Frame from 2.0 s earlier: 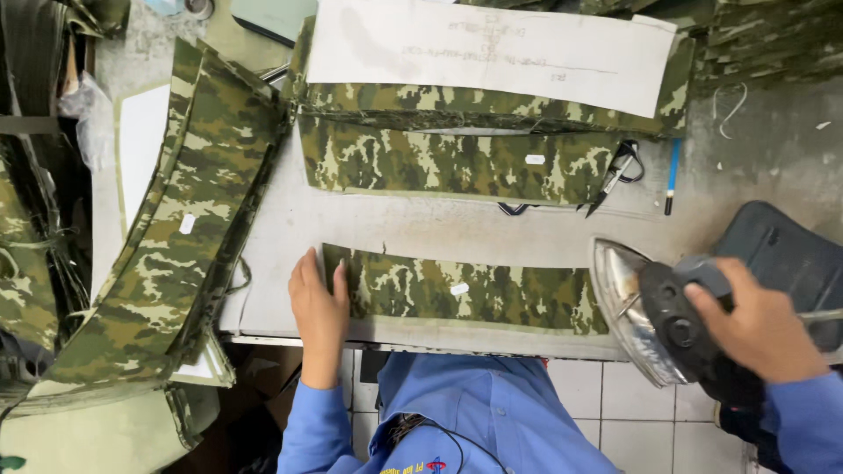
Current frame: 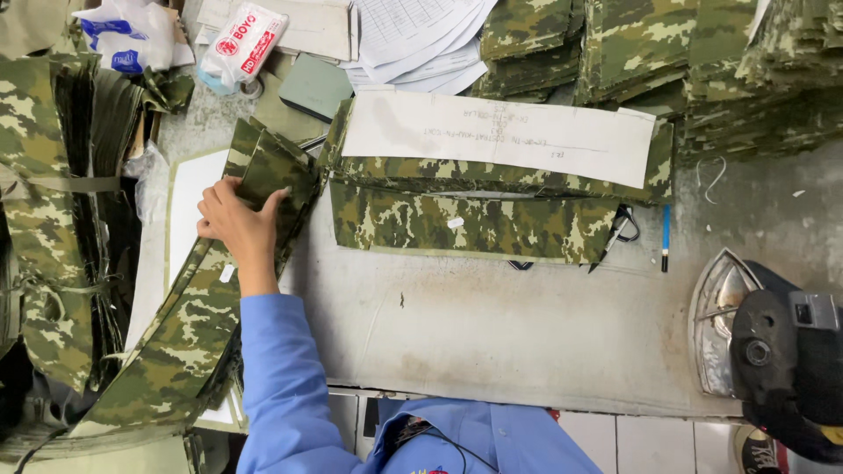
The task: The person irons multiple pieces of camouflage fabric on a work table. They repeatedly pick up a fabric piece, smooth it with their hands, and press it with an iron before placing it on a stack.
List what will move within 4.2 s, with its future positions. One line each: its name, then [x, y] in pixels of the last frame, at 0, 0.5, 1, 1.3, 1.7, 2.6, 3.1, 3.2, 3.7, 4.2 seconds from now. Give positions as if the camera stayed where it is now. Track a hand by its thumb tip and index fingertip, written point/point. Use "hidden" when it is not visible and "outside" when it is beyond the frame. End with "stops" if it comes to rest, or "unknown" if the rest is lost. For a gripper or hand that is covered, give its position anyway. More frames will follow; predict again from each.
steam iron: [767, 342] [767, 342] [767, 342] [767, 342] [767, 342] [767, 342] [767, 342] [767, 342] [761, 352] [655, 404]
camouflage fabric piece: [211, 283] [415, 379] [490, 371] [494, 363] [497, 359] [515, 349] stops
left hand: [283, 195]/[237, 184] [508, 365]/[501, 349] [358, 322]/[356, 326] [350, 308]/[345, 315] [536, 392]/[536, 336] [533, 361]/[556, 341] stops

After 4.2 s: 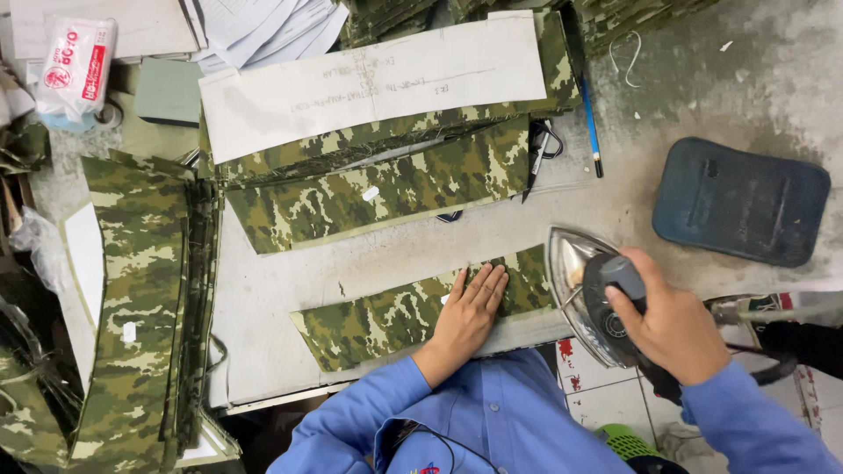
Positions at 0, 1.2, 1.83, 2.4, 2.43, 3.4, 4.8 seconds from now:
steam iron: [616, 305] [458, 299] [358, 315] [413, 279] [432, 275] hidden [712, 201]
camouflage fabric piece: [428, 309] [428, 309] [428, 309] [428, 309] [428, 309] [442, 305] [382, 183]
camouflage fabric piece: [132, 323] [132, 323] [132, 323] [132, 323] [132, 323] [132, 323] [305, 341]
left hand: [492, 303]/[506, 274] [348, 342]/[353, 340] [322, 390]/[301, 374] [345, 371]/[331, 348] [342, 369]/[329, 349] [310, 318]/[287, 315] [383, 305]/[373, 290]
right hand: [611, 294]/[621, 251] [421, 325]/[408, 280] [305, 375]/[275, 355] [367, 302]/[347, 264] [388, 297]/[368, 258] unknown

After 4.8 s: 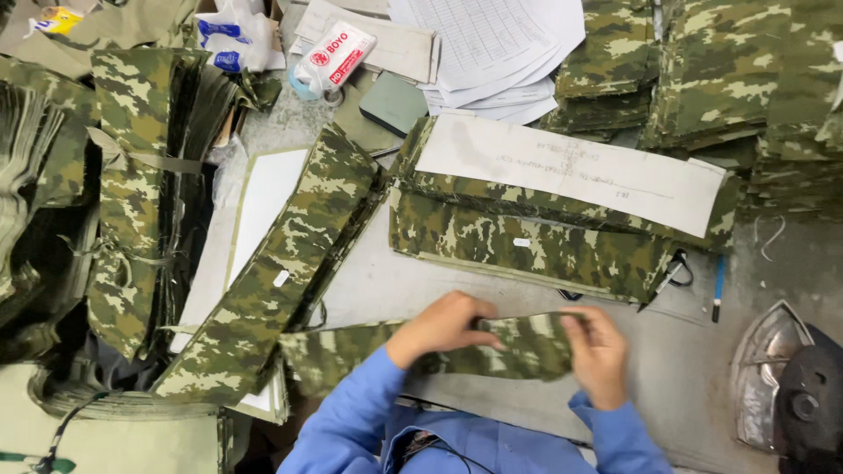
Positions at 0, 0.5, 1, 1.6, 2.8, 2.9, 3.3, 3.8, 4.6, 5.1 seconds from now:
steam iron: [794, 388] [794, 388] [794, 388] [794, 388] [694, 457] [672, 451] [628, 413] [561, 389] [446, 341] [508, 335]
camouflage fabric piece: [432, 348] [518, 372] [522, 370] stops
left hand: [497, 348]/[487, 332] [397, 310]/[384, 305] [569, 411]/[579, 378] [552, 379]/[575, 364] [546, 387]/[571, 368] [548, 388]/[572, 368] [503, 381]/[504, 380] [442, 362]/[447, 363] [374, 387]/[369, 366] [398, 368]/[393, 344]
right hand: [571, 320]/[568, 315] [669, 366]/[673, 369] [639, 375]/[643, 372] [609, 400]/[582, 382] [717, 441]/[735, 404] [691, 441]/[707, 401] [630, 417]/[636, 371] [545, 394]/[545, 347] [394, 364]/[368, 337] [484, 334]/[471, 293]

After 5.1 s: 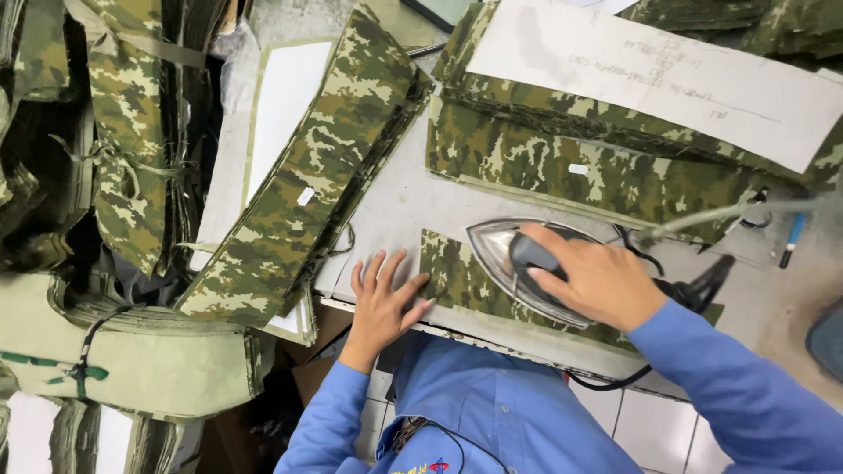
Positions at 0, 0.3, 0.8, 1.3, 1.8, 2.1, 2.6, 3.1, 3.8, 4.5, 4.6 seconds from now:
steam iron: [553, 274] [691, 330] [823, 376] outside stops
camouflage fabric piece: [547, 303] [547, 303] [547, 303] [556, 307] [566, 171] [579, 172] stops
camouflage fabric piece: [303, 190] [303, 190] [303, 190] [303, 190] [303, 190] [294, 196] [474, 305] [552, 309] stops
left hand: [432, 302]/[426, 277] [452, 271]/[437, 276] [437, 256]/[401, 231] [423, 265]/[420, 267] [405, 111]/[366, 87] [367, 106]/[317, 85] [549, 305]/[540, 286] [443, 254]/[432, 237] [597, 335]/[629, 321] [591, 326]/[619, 312] [587, 327]/[616, 313]
right hand: [535, 273]/[522, 227] [704, 325]/[704, 281] outside [684, 333]/[752, 308] [699, 204]/[747, 191] [670, 263]/[678, 255] [599, 293]/[610, 276] [683, 315]/[711, 328] [651, 351]/[631, 334] [743, 326]/[749, 297] [841, 345]/outside

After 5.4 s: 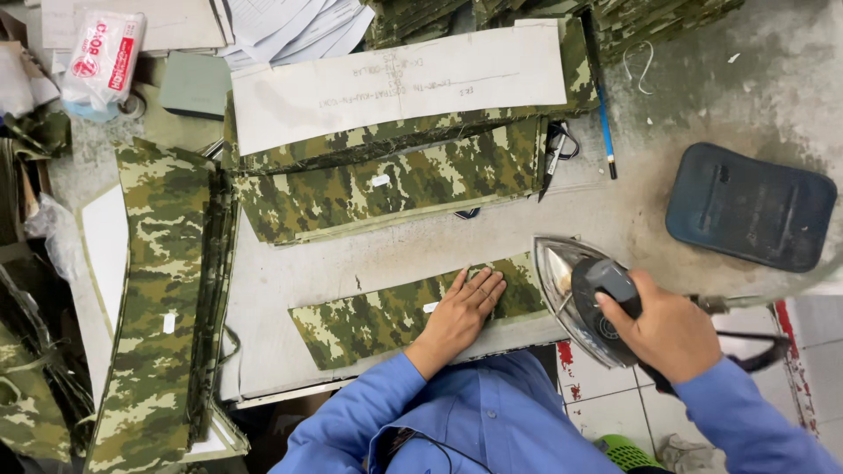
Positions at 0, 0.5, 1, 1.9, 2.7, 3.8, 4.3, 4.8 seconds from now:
steam iron: [606, 305] [531, 296] [438, 296] [472, 267] [705, 223] stops
camouflage fabric piece: [428, 308] [428, 308] [428, 308] [428, 308] [439, 304] [394, 182] stops
camouflage fabric piece: [158, 309] [158, 309] [158, 309] [158, 309] [158, 309] [158, 309] [151, 337] [140, 347]
left hand: [484, 308]/[505, 284] [420, 325]/[418, 329] [342, 338]/[349, 335] [328, 346]/[316, 335] [327, 303]/[285, 292] [213, 225]/[158, 234] [199, 235]/[133, 240] [172, 222]/[131, 224]
right hand: [601, 305]/[624, 281] [509, 313]/[496, 268] [398, 326]/[373, 286] [435, 286]/[415, 244] [716, 203]/[754, 159] [520, 178]/[523, 169] [480, 227]/[480, 228] [490, 222]/[489, 221]

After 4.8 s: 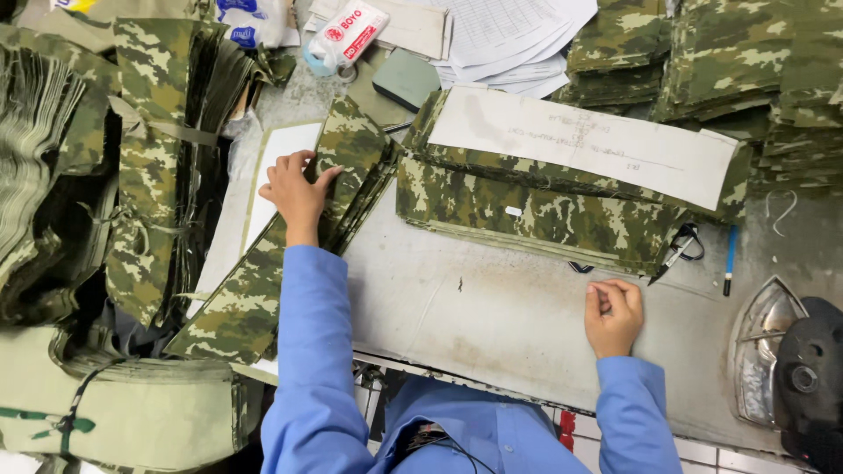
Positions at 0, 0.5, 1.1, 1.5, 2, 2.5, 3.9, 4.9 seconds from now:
steam iron: [794, 369] [794, 369] [794, 369] [794, 369] [794, 369] [794, 369] [761, 412] [609, 363]
camouflage fabric piece: [277, 257] [282, 254] [553, 351] [542, 348] [538, 336] stops
left hand: [338, 173]/[311, 161] [376, 164]/[361, 161] [420, 305]/[415, 311] [441, 285]/[415, 281] [441, 287]/[429, 268] [584, 374]/[604, 347] [568, 359]/[601, 346] [534, 346]/[532, 348]
right hand: [592, 288]/[592, 287] [593, 290]/[593, 289] [702, 345]/[713, 350] [687, 353]/[691, 352] [672, 338]/[690, 352] [626, 382]/[621, 368] [789, 396]/[821, 359] [609, 367]/[603, 321]

